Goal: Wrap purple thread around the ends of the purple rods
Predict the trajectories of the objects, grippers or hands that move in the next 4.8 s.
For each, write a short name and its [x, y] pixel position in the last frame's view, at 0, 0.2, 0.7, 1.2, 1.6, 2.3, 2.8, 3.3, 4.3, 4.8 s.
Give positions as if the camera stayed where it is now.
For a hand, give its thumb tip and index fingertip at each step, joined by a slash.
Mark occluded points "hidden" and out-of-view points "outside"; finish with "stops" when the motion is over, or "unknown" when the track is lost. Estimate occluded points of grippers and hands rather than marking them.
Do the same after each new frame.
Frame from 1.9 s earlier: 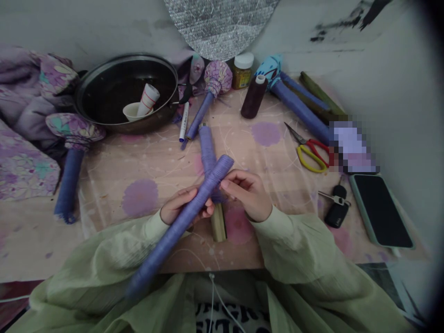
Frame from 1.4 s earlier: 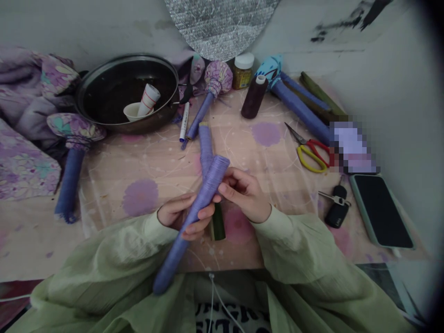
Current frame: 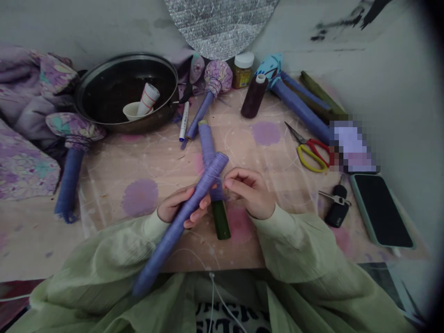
purple thread-wrapped rod: [182, 222] [179, 222] [181, 220] [179, 223] [179, 226] [186, 221] [186, 222] [183, 222] [189, 225] [197, 213]
left hand: [198, 191]/[215, 188] [198, 191]/[215, 190] [199, 190]/[201, 198] [196, 193]/[210, 197] [198, 200]/[210, 193] [199, 197]/[210, 193] [199, 195]/[209, 193] [199, 193]/[210, 194] [201, 199]/[210, 197] [209, 206]/[207, 184]
right hand: [224, 180]/[226, 189] [224, 179]/[224, 187] [218, 186]/[220, 195] [218, 186]/[219, 194] [218, 185]/[219, 193] [220, 184]/[223, 192] [224, 180]/[226, 189] [222, 179]/[223, 189] [218, 183]/[217, 177] [218, 180]/[219, 178]

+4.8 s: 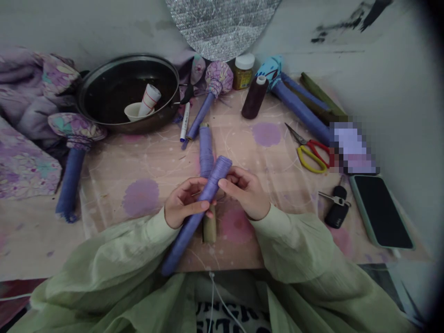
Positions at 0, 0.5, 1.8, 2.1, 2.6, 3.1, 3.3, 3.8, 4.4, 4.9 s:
purple thread-wrapped rod: [198, 213] [192, 213] [191, 220] [192, 219] [191, 220] [190, 221] [189, 223] [182, 227] [183, 226] [189, 225]
left hand: [210, 206]/[208, 184] [199, 192]/[208, 186] [203, 191]/[212, 193] [203, 191]/[211, 189] [202, 191]/[211, 194] [203, 190]/[213, 198] [203, 190]/[213, 198] [205, 187]/[214, 184] [205, 193]/[213, 196] [198, 194]/[216, 200]
right hand: [219, 180]/[220, 178] [224, 177]/[227, 183] [219, 182]/[223, 186] [218, 183]/[222, 187] [218, 182]/[222, 186] [218, 182]/[222, 186] [220, 181]/[223, 186] [217, 180]/[222, 185] [216, 182]/[220, 186] [216, 187]/[213, 185]

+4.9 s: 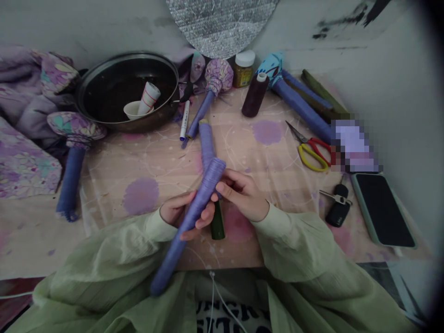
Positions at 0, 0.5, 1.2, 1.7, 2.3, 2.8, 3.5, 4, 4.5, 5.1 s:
purple thread-wrapped rod: [188, 224] [193, 216] [181, 223] [183, 225] [193, 214] [191, 212] [191, 211] [191, 213] stops
left hand: [197, 193]/[215, 199] [212, 205]/[208, 194] [198, 191]/[214, 192] [198, 194]/[217, 204] [209, 202]/[204, 175] [208, 198]/[200, 170] [207, 197]/[198, 171] [207, 198]/[199, 171] [207, 198]/[201, 172] [206, 198]/[203, 172]
right hand: [215, 186]/[212, 184] [216, 183]/[219, 183] [218, 182]/[223, 186] [215, 189]/[210, 184] [215, 182]/[215, 179] [219, 184]/[222, 190] [220, 183]/[222, 190] [221, 179]/[222, 186] [221, 177]/[224, 184] [219, 180]/[221, 186]

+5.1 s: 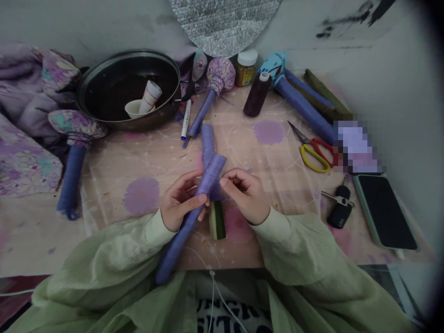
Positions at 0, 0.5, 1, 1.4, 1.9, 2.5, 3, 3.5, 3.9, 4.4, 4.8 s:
purple thread-wrapped rod: [192, 216] [190, 218] [188, 219] [186, 221] [189, 220] [197, 217] [188, 217] [188, 215] [187, 216] [184, 222] [187, 222]
left hand: [207, 198]/[204, 172] [204, 195]/[212, 176] [202, 193]/[211, 176] [201, 192]/[211, 179] [201, 195]/[215, 189] [205, 201]/[212, 193] [200, 194]/[209, 189] [202, 192]/[208, 189] [201, 192]/[208, 190] [200, 192]/[214, 190] [200, 195]/[216, 197]

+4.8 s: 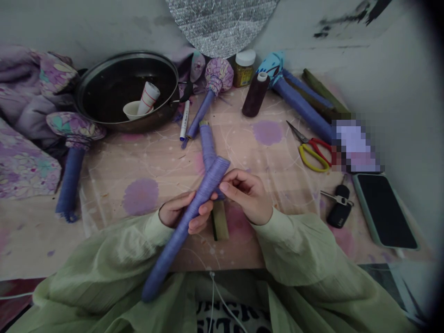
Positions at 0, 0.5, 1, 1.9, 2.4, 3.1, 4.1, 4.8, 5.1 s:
purple thread-wrapped rod: [186, 224] [182, 231] [193, 221] [182, 226] [193, 223] [183, 238] [183, 246] [160, 257] [145, 254]
green bamboo stick partly wound with purple thread: [213, 179] [213, 179] [213, 179] [213, 179] [213, 179] [213, 179] [213, 179] [213, 179] [198, 193]
left hand: [199, 196]/[215, 198] [199, 199]/[215, 210] [212, 208]/[207, 178] [199, 194]/[211, 183] [201, 199]/[218, 196] [215, 189]/[215, 202] [226, 200]/[217, 194] [177, 197]/[181, 190] [158, 192]/[169, 185]
right hand: [219, 184]/[223, 189] [217, 191]/[215, 184] [219, 183]/[219, 184] [218, 185]/[224, 189] [215, 192]/[211, 180] [215, 196]/[215, 193] [219, 202]/[210, 181] [202, 201]/[198, 193] [191, 218]/[193, 196]

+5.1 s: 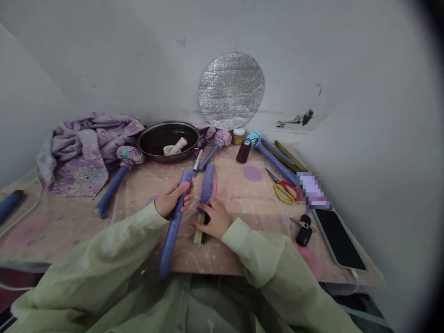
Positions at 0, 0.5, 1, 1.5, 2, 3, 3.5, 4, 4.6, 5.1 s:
purple thread-wrapped rod: [176, 220] [184, 220] [213, 202] [202, 201] [187, 199] [184, 198] [179, 197] [184, 204] [186, 208] [187, 212]
green bamboo stick partly wound with purple thread: [205, 201] [223, 195] [215, 199] stops
left hand: [193, 184]/[193, 187] [200, 182]/[201, 188] [230, 203]/[227, 193] [232, 204]/[232, 193] [227, 208]/[228, 202] [220, 210]/[226, 202] [217, 212]/[222, 205] [218, 216]/[225, 208] [218, 219]/[220, 218] [218, 223]/[219, 221]
right hand: [194, 224]/[198, 209] [224, 214]/[219, 206] [234, 207]/[228, 194] [243, 207]/[241, 188] [240, 203]/[240, 205] [239, 204]/[234, 203] [237, 208]/[234, 212] stops

